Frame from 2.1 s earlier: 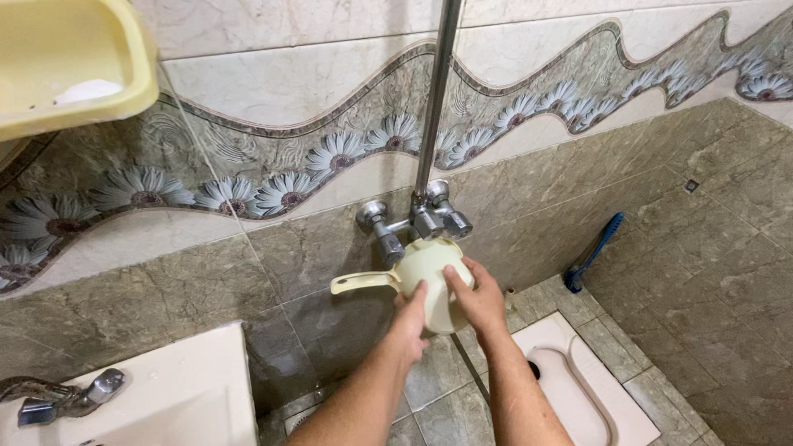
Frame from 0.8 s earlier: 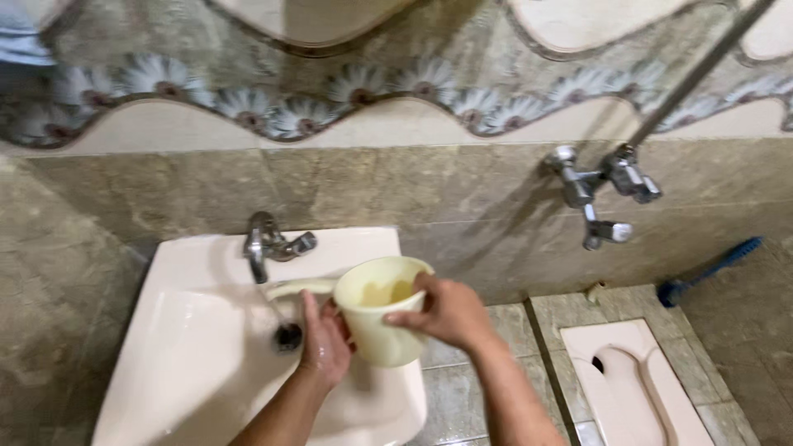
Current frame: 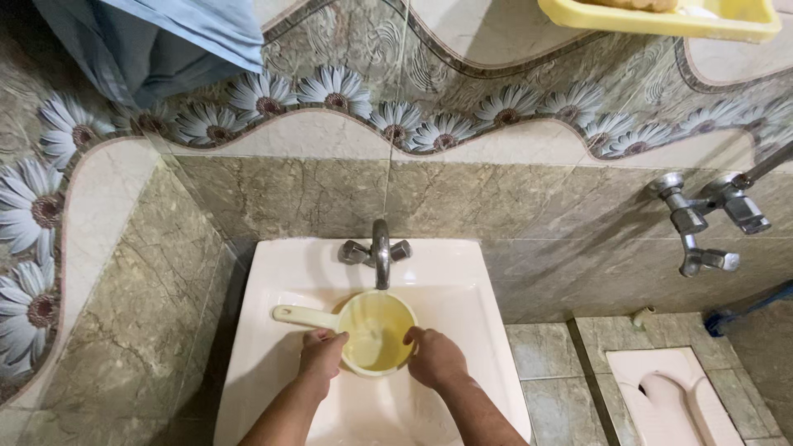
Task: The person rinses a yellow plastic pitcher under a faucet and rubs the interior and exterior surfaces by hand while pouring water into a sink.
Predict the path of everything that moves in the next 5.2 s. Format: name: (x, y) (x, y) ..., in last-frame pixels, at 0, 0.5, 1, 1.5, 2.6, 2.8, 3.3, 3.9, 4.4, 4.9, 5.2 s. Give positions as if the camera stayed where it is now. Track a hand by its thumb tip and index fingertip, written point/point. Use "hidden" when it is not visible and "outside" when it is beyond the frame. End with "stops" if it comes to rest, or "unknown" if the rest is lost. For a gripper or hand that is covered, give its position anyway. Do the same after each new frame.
left hand: (346, 336)/(331, 335) (357, 334)/(354, 329) (345, 315)/(357, 320) (355, 285)/(365, 292) (382, 282)/(386, 286) (401, 289)/(411, 291) (398, 219)/(395, 214) (372, 289)/(361, 278) (364, 269)/(393, 265) (376, 293)/(379, 297) (381, 287)/(380, 282)
right hand: (418, 358)/(410, 343) (375, 301)/(363, 309) (368, 285)/(362, 295) (377, 294)/(367, 285) (391, 286)/(377, 286) (416, 297)/(400, 293) (373, 218)/(359, 223) (381, 299)/(380, 295) (418, 267)/(403, 253) (376, 293)/(365, 298) (378, 292)/(370, 298)

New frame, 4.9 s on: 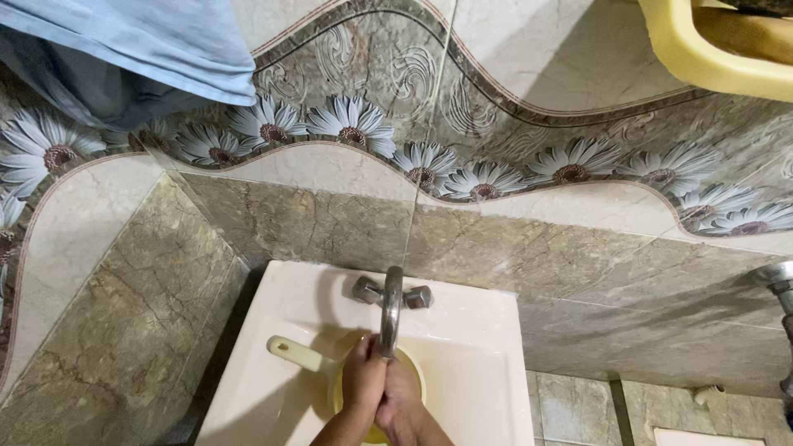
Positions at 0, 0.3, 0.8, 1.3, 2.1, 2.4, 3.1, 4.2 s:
left hand: (381, 343)/(385, 346) (387, 340)/(387, 330) (363, 311)/(380, 314) (383, 367)/(379, 358) outside/(364, 425) outside/(364, 437) outside/(358, 445) outside
right hand: (380, 345)/(367, 347) (382, 345)/(374, 348) (410, 320)/(383, 305) (381, 368)/(371, 366) outside/(375, 442) outside/(378, 444) outside/(372, 445) outside/(369, 444)

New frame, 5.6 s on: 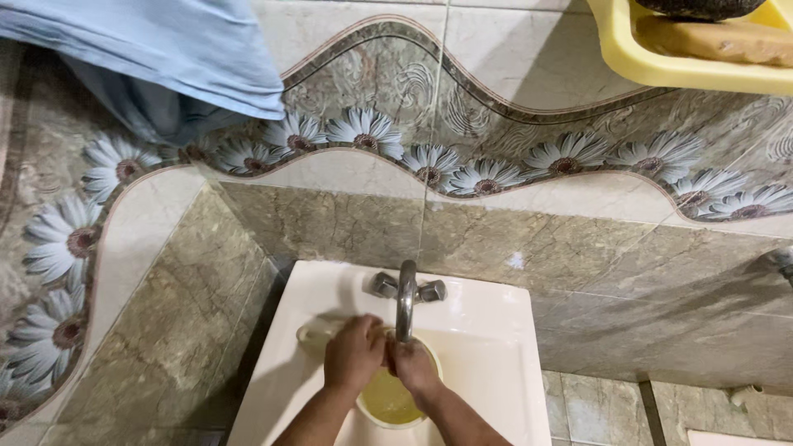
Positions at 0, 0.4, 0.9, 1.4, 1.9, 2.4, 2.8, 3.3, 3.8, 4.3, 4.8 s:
pale yellow plastic pitcher: (395, 382) (395, 382) (395, 382) (395, 382) (395, 382) (395, 382) (399, 371) (430, 390) (538, 354) outside outside
left hand: (381, 334)/(376, 321) (391, 280)/(375, 290) (388, 287)/(389, 290) (390, 293)/(365, 277) (440, 337)/(441, 343) (429, 367)/(430, 370) (434, 408)/(435, 405) unknown
right hand: (392, 334)/(382, 357) (388, 341)/(385, 353) (387, 366)/(390, 371) (428, 313)/(418, 305) (430, 274)/(442, 279) (428, 279)/(433, 283) (431, 307)/(446, 290) (459, 365)/(452, 363) (569, 328)/(568, 302) (724, 127)/(660, 118) (646, 157)/(621, 152)

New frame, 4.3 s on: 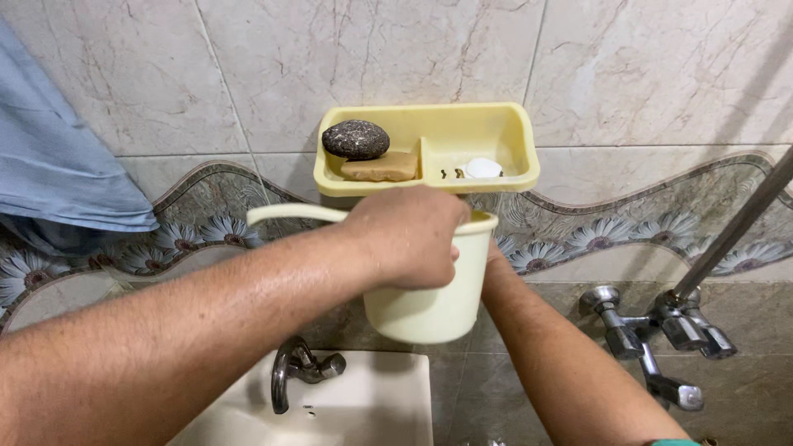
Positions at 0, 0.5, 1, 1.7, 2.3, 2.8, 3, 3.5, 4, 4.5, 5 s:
pale yellow plastic pitcher: (428, 275) (430, 287) (426, 298) (294, 275) (231, 245) (195, 276) (200, 181) (205, 204) (175, 181) (188, 247) (134, 242)
left hand: (443, 266)/(457, 239) (445, 284)/(473, 254) (452, 286)/(462, 261) (319, 263)/(334, 247) (243, 228)/(266, 203) (217, 220)/(244, 214) (210, 104)/(239, 110) (207, 148)/(229, 142) (156, 108)/(182, 116) (178, 188)/(201, 191) (129, 185)/(147, 180)
right hand: (440, 209)/(415, 204) (430, 228)/(420, 225) (429, 262)/(433, 250) (343, 276)/(330, 259) (340, 267)/(330, 253) (279, 262)/(272, 233) (253, 196)/(255, 163) (308, 301)/(276, 294) (212, 204)/(201, 201) (226, 300)/(219, 293) (225, 333)/(221, 317)

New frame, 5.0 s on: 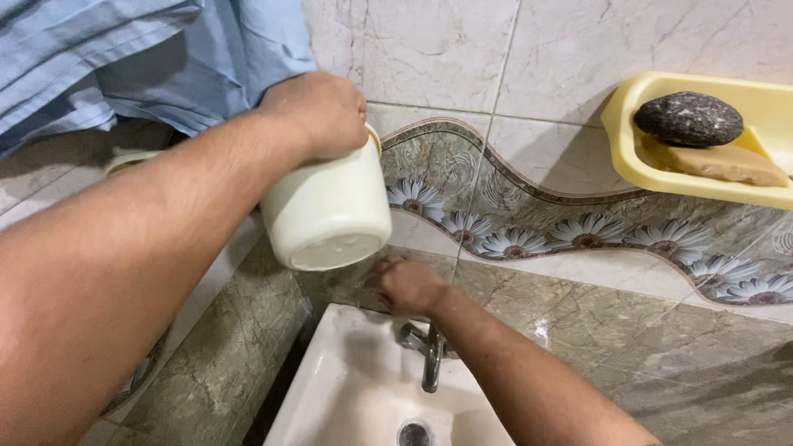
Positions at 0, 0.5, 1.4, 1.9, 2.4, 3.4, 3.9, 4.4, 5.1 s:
pale yellow plastic pitcher: (325, 198) (426, 297) (467, 335) (421, 444) (424, 401) (412, 414) stops
left hand: (354, 135)/(361, 131) (459, 239)/(455, 241) (500, 291)/(493, 293) outside (436, 445)/(438, 445) outside/(426, 425) outside/(418, 440) outside/(417, 439) (431, 418)/(429, 380)
right hand: (376, 309)/(367, 290) (398, 305)/(394, 289) (435, 301)/(426, 294) (449, 328)/(463, 341) (466, 346)/(459, 328) outside/(461, 413) outside/(466, 436) outside/(472, 421) (434, 418)/(439, 381)

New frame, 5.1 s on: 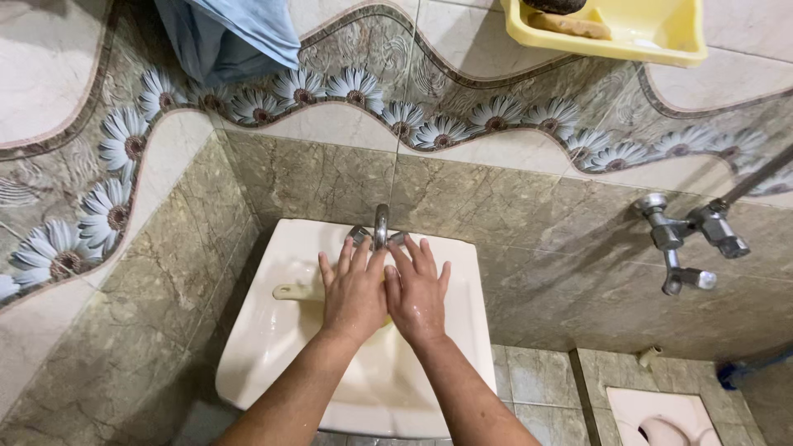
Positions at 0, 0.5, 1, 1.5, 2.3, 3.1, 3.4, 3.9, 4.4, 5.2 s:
left hand: (386, 275)/(382, 249) (357, 294)/(370, 253) (352, 272)/(360, 232) (385, 243)/(393, 203) (399, 238)/(384, 199) (393, 246)/(376, 208) (393, 250)/(377, 212) (387, 254)/(373, 213) stops
right hand: (389, 272)/(391, 246) (364, 294)/(383, 245) (367, 276)/(396, 232) (404, 249)/(418, 206) (413, 241)/(418, 204) (411, 247)/(416, 210) (407, 255)/(410, 217) (398, 258)/(402, 219) (396, 255)/(397, 216) (392, 259)/(391, 223)

